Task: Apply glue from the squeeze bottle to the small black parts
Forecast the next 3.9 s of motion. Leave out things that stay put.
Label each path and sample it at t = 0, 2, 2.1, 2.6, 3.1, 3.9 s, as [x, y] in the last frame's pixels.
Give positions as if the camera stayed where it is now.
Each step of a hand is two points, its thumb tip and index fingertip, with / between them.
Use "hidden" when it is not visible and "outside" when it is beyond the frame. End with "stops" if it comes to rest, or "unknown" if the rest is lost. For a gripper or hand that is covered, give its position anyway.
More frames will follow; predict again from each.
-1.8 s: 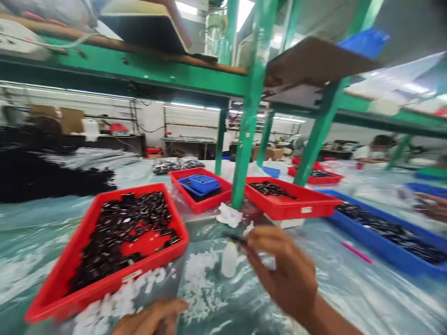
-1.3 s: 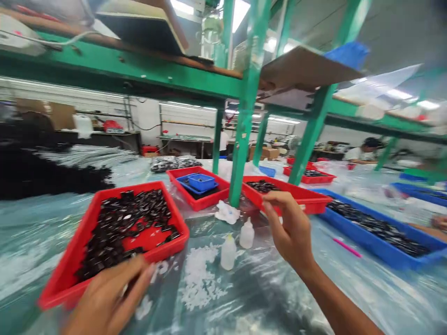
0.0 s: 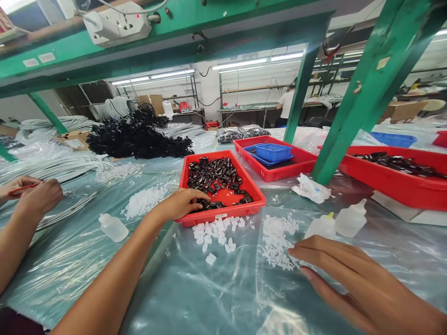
squeeze bottle with yellow nozzle: [321, 230] [321, 230] [321, 230] [321, 230] [316, 240] [319, 246]
small glossy black part: hidden [270, 268] [256, 242] [253, 237] [256, 242] [253, 235]
left hand: [200, 204]/[211, 202] [277, 276]/[279, 271] [262, 247]/[267, 248] [257, 242]/[258, 242] [259, 245]/[255, 246] [257, 238]/[255, 241]
right hand: [312, 266]/[290, 258] [298, 272]/[291, 284] [293, 292]/[290, 309] [332, 235]/[348, 254] [309, 246]/[306, 236] [314, 250]/[308, 235]

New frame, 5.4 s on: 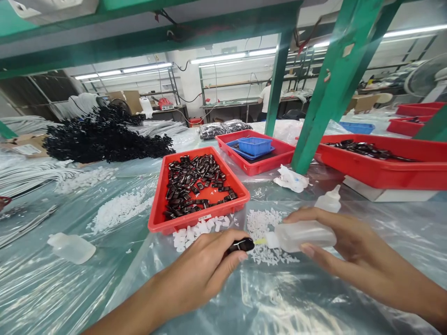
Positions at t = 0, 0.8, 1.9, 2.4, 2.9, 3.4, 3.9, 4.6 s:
small glossy black part: [242, 246] [242, 246] [249, 257] [249, 257] [245, 254] [245, 247] [246, 249] [248, 250]
left hand: [244, 251]/[252, 244] [247, 252]/[254, 245] [251, 266]/[262, 240] [250, 271]/[261, 244] [248, 263]/[251, 250] [243, 251]/[254, 253] [241, 251]/[255, 245] [243, 252]/[255, 248]

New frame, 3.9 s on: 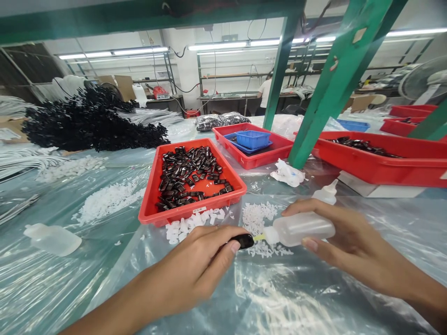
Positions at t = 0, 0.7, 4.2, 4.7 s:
squeeze bottle with yellow nozzle: [300, 229] [300, 230] [292, 212] [292, 212]
small glossy black part: [242, 241] [243, 243] [243, 246] [253, 263]
left hand: [237, 243]/[251, 237] [239, 245]/[251, 241] [244, 252]/[247, 249] [246, 273]/[261, 264]
right hand: [293, 236]/[282, 219] [291, 232]/[283, 222] [270, 278]/[271, 294] [268, 260]/[278, 276]

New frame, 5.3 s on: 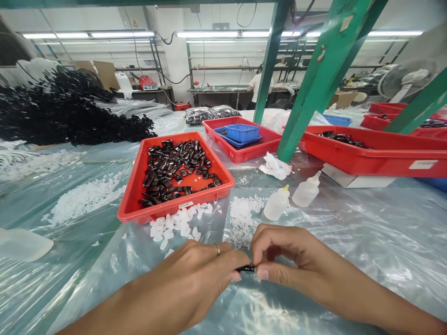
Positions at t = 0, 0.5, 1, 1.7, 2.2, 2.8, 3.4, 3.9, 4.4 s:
small glossy black part: hidden hidden hidden hidden hidden [238, 249] [240, 257] [226, 230] [222, 226]
left hand: [236, 269]/[249, 274] [231, 276]/[245, 277] [229, 263]/[243, 252] [168, 180]/[172, 180] [169, 192]/[182, 194] [231, 251]/[229, 259] [239, 257]/[240, 257] [225, 236]/[236, 224] [220, 232]/[227, 220]
right hand: [248, 270]/[257, 275] [253, 281]/[254, 283] [411, 122]/[407, 114] [287, 216]/[270, 216] [282, 245]/[254, 249] [256, 252]/[253, 256] [249, 260]/[260, 270] [277, 217]/[300, 240] [270, 213]/[271, 210]

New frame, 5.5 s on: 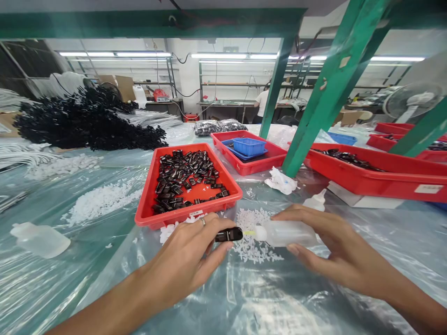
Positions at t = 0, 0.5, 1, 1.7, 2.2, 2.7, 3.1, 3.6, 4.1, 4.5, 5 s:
left hand: [228, 239]/[237, 229] [226, 240]/[237, 231] [228, 241]/[238, 231] [228, 239]/[238, 234] [232, 243]/[240, 233] [227, 242]/[238, 234] [234, 245]/[239, 236] [232, 245]/[239, 238] [233, 246]/[239, 238] [232, 248]/[240, 238] [225, 243]/[239, 236]

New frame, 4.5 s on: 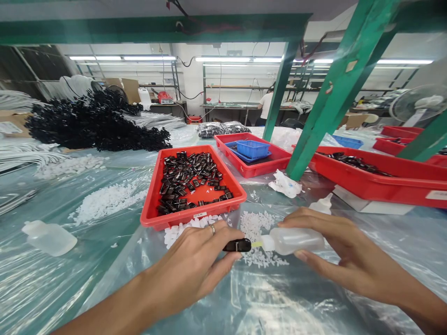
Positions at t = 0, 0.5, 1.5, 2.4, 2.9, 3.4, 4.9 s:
squeeze bottle with yellow nozzle: [293, 240] [295, 239] [294, 243] [294, 244] [293, 246] [293, 247] [292, 222]
small glossy black part: [237, 245] [238, 243] [240, 250] [241, 252] [242, 256] [242, 257] [237, 236]
left hand: [237, 251]/[245, 242] [230, 246]/[244, 239] [225, 243]/[218, 269] [229, 244]/[220, 269] [233, 248]/[223, 270] [234, 250]/[224, 270] [234, 240]/[233, 257]
right hand: [291, 247]/[279, 233] [291, 244]/[280, 230] [288, 247]/[277, 231] [289, 249]/[278, 234] [291, 255]/[278, 240] [289, 252]/[274, 236] [283, 232]/[287, 215]

